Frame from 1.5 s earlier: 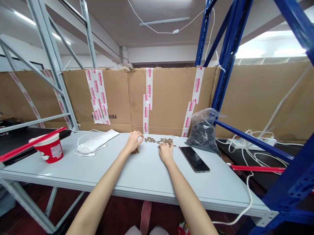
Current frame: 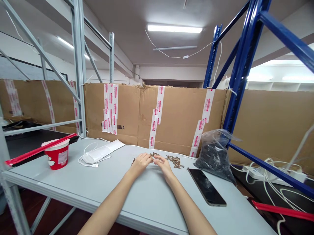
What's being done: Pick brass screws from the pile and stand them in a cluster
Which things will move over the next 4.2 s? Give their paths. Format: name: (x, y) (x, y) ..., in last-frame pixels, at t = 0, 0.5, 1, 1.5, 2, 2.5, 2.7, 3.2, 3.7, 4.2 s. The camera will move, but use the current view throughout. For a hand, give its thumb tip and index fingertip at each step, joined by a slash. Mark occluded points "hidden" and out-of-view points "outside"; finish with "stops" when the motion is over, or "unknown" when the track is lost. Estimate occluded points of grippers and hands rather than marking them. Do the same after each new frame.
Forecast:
left hand: (151, 161)/(152, 161) (152, 163)/(153, 163) (152, 163)/(152, 162) (152, 163)/(152, 162) (151, 162)/(151, 162) (141, 153)/(142, 153) (131, 151)/(131, 152) (127, 156)/(128, 157) (128, 159)/(128, 159) (127, 152)/(128, 149)

